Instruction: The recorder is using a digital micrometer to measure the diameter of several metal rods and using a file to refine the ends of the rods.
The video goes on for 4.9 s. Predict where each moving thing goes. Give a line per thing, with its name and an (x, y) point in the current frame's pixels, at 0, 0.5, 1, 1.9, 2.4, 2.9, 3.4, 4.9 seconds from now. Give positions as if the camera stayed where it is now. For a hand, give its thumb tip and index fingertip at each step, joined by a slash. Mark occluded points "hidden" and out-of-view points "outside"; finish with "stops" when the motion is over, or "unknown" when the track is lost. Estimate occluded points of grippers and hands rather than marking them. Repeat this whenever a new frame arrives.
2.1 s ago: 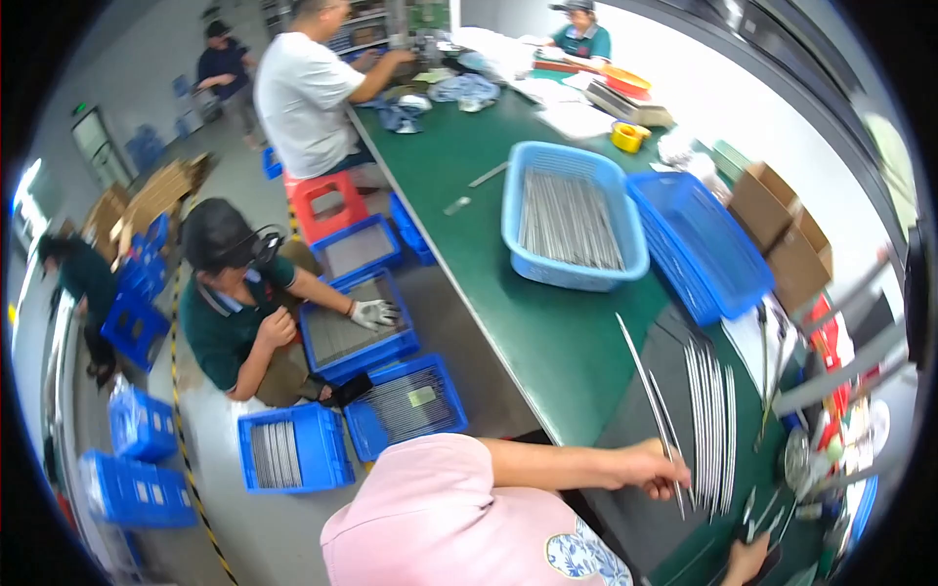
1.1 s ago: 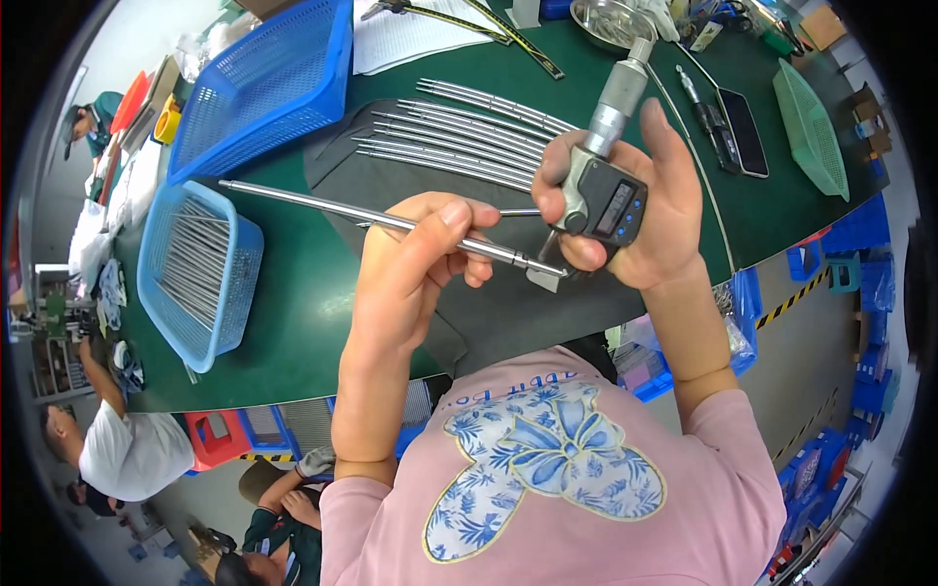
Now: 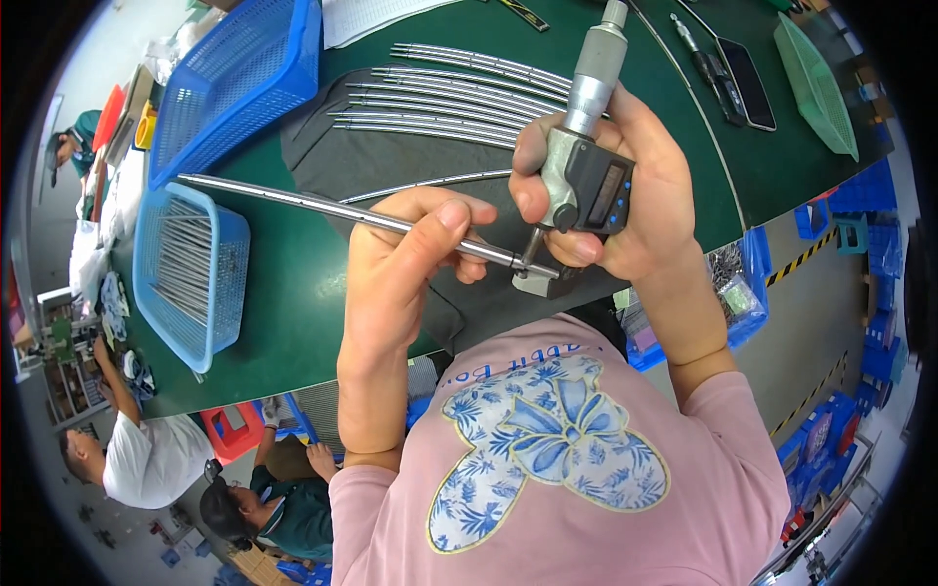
steel rod with grooved end: (369, 217) (377, 221) (373, 223) (377, 225) (380, 226) (377, 231) (378, 235) (355, 267)
digital micrometer: (583, 155) (587, 165) (584, 169) (588, 175) (586, 181) (574, 182) (572, 183) (680, 173)
left hand: (453, 208)/(480, 217) (459, 217)/(485, 225) (453, 220)/(480, 224) (458, 223)/(484, 227) (454, 225)/(480, 232) (448, 229)/(471, 235) (447, 228)/(474, 235) (453, 210)/(452, 188)
right hand: (620, 71)/(519, 155) (625, 83)/(522, 166) (619, 88)/(519, 169) (637, 91)/(525, 180) (639, 95)/(518, 179) (637, 102)/(509, 185) (621, 103)/(513, 183) (716, 150)/(648, 148)

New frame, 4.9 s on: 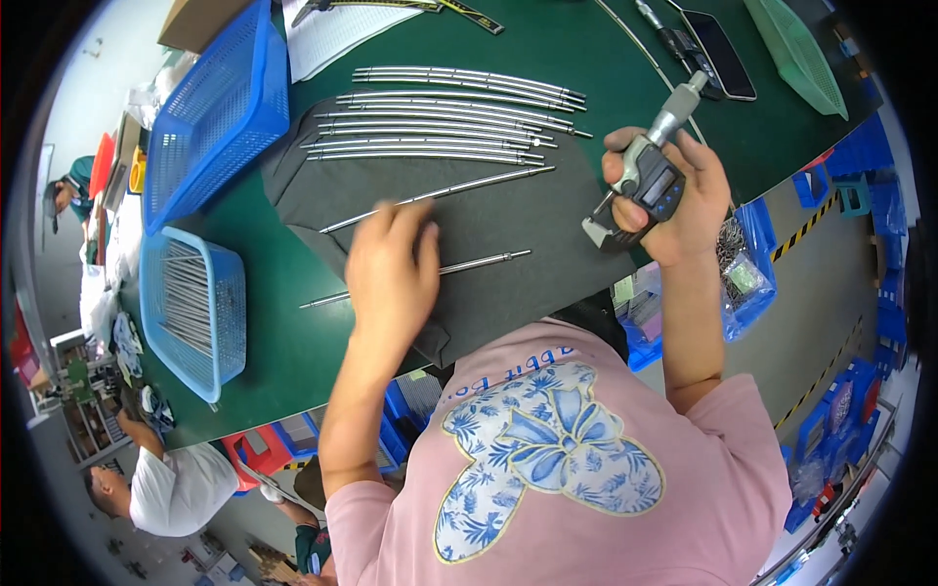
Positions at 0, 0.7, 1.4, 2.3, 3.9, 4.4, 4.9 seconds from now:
steel rod with grooved end: (437, 193) (383, 222) (317, 260) (349, 267) (375, 271) (376, 268) (381, 267)
digital micrometer: (649, 161) (629, 193) (545, 217) (554, 190) (542, 199) (551, 200) (542, 204)
left hand: (427, 229)/(423, 208) (369, 240)/(366, 228) (424, 260)/(428, 238) (441, 278)/(441, 269) (431, 286)/(434, 279) (438, 285)/(440, 278) (429, 285)/(432, 283)
right hand: (685, 130)/(612, 140) (632, 191)/(590, 184) (500, 275)/(498, 227) (595, 96)/(498, 191) (583, 109)/(476, 207) (593, 111)/(485, 204) (588, 112)/(472, 211)

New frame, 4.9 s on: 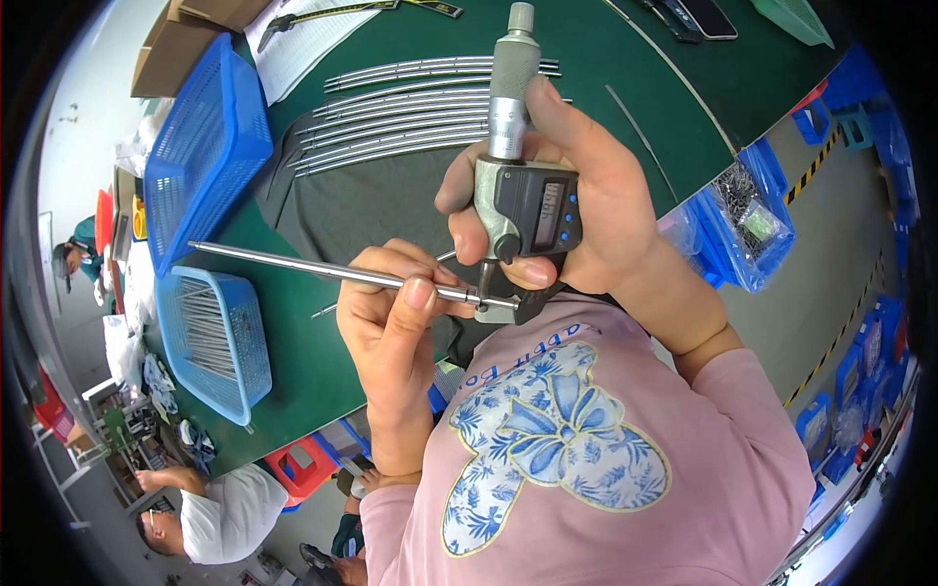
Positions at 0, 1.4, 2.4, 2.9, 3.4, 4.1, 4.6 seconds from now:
steel rod with grooved end: (352, 272) (358, 281) (364, 275) (316, 274) (417, 281) (344, 305) (356, 318)
digital micrometer: (516, 179) (527, 183) (526, 178) (535, 142) (527, 92) (557, 184) (530, 190)
left hand: (417, 280)/(423, 277) (424, 294)/(429, 285) (426, 288)/(431, 280) (364, 337)/(387, 313) (354, 429)/(402, 402) (422, 286)/(428, 264) (455, 322)/(453, 302)
right hand: (547, 74)/(445, 199) (551, 85)/(464, 202) (553, 82)/(466, 204) (531, 115)/(481, 143) (508, 107)/(480, 88) (581, 124)/(501, 177) (552, 84)/(470, 214)

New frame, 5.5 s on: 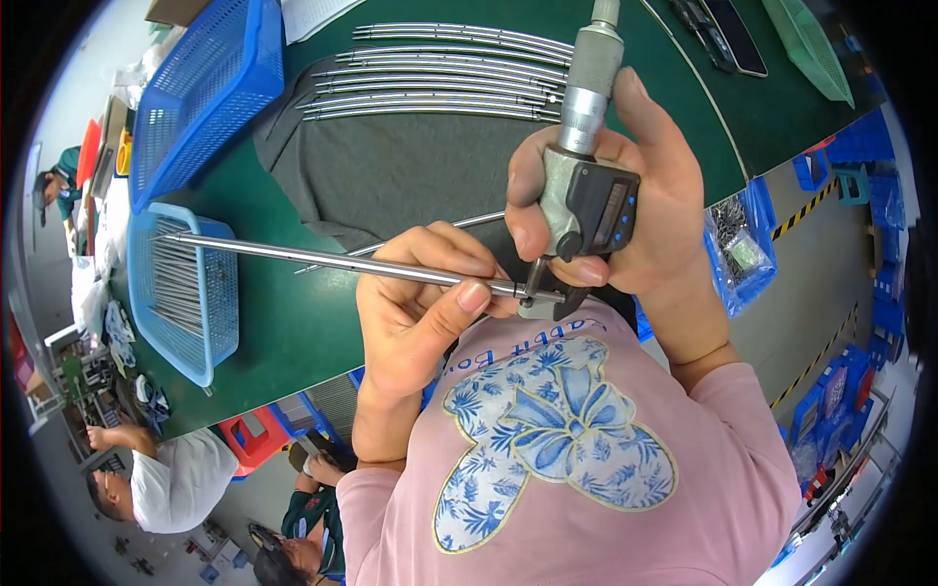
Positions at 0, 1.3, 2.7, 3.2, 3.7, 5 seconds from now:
steel rod with grooved end: (363, 265) (374, 271) (379, 272) (378, 269) (377, 273) (380, 276)
right hand: (631, 69)/(514, 180) (609, 75)/(489, 198) (619, 80)/(507, 206) (624, 79)/(510, 196) (618, 86)/(503, 208) (618, 88)/(507, 203)

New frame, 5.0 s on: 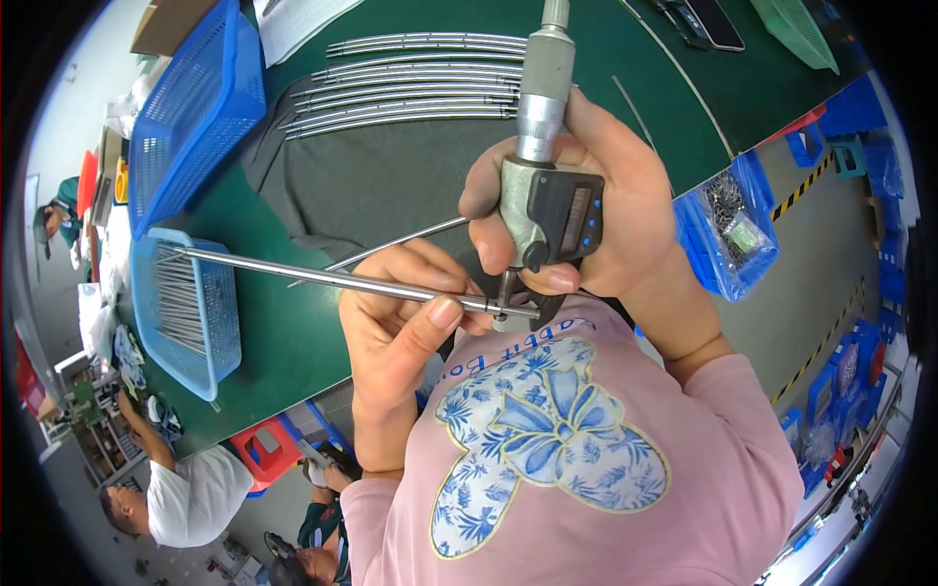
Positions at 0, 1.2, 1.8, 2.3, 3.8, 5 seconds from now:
steel rod with grooved end: (356, 283) (365, 288) (367, 294) (373, 291) (372, 315) (359, 318)
digital micrometer: (542, 182) (555, 175) (556, 182) (566, 181) (565, 186) (554, 210)
left hand: (451, 304)/(450, 285) (447, 315)/(446, 290) (449, 329)/(444, 298) (451, 329)/(446, 298) (452, 347)/(439, 323) (484, 345)/(478, 335)
right hand: (571, 75)/(466, 201) (576, 77)/(467, 205) (572, 86)/(463, 215) (576, 83)/(474, 217) (583, 83)/(484, 209) (590, 85)/(492, 235)

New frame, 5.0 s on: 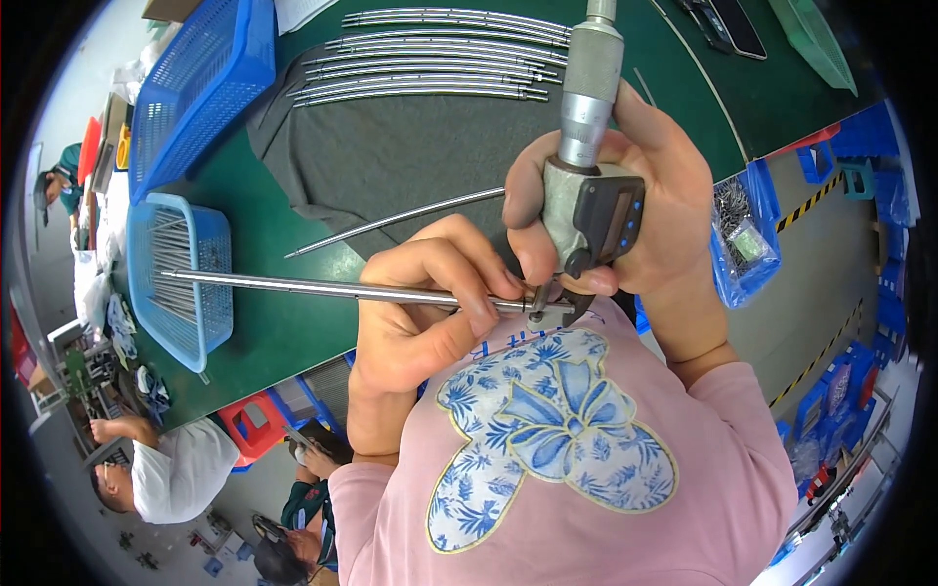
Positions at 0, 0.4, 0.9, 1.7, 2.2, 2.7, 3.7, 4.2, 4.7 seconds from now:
steel rod with grooved end: (359, 290) (366, 291) (370, 295) (365, 329) (387, 275) (398, 234) (516, 262) (519, 256) (527, 252)
digital micrometer: (586, 182) (594, 197) (595, 197) (593, 164) (644, 5) (649, 41) (674, 59) hidden hidden
thin flat metal file: (646, 89) (646, 89) (646, 89) (646, 89) (646, 89) (646, 89) (646, 89) (688, 180) (620, 223)
left hand: (489, 327)/(484, 316) (487, 330)/(482, 320) (478, 330)/(473, 323) (469, 341)/(460, 338) (523, 282)/(520, 274) (535, 251)/(532, 241) (563, 254)/(576, 239) (566, 244)/(575, 230) (578, 244)/(579, 229)
right hand: (619, 68)/(508, 210) (648, 67)/(518, 225) (617, 67)/(501, 225) (607, 102)/(531, 146) (637, 1)/(654, 8) (661, 56)/(661, 69) (667, 175)/(678, 181) (691, 215)/(695, 215) (620, 277)/(610, 275)

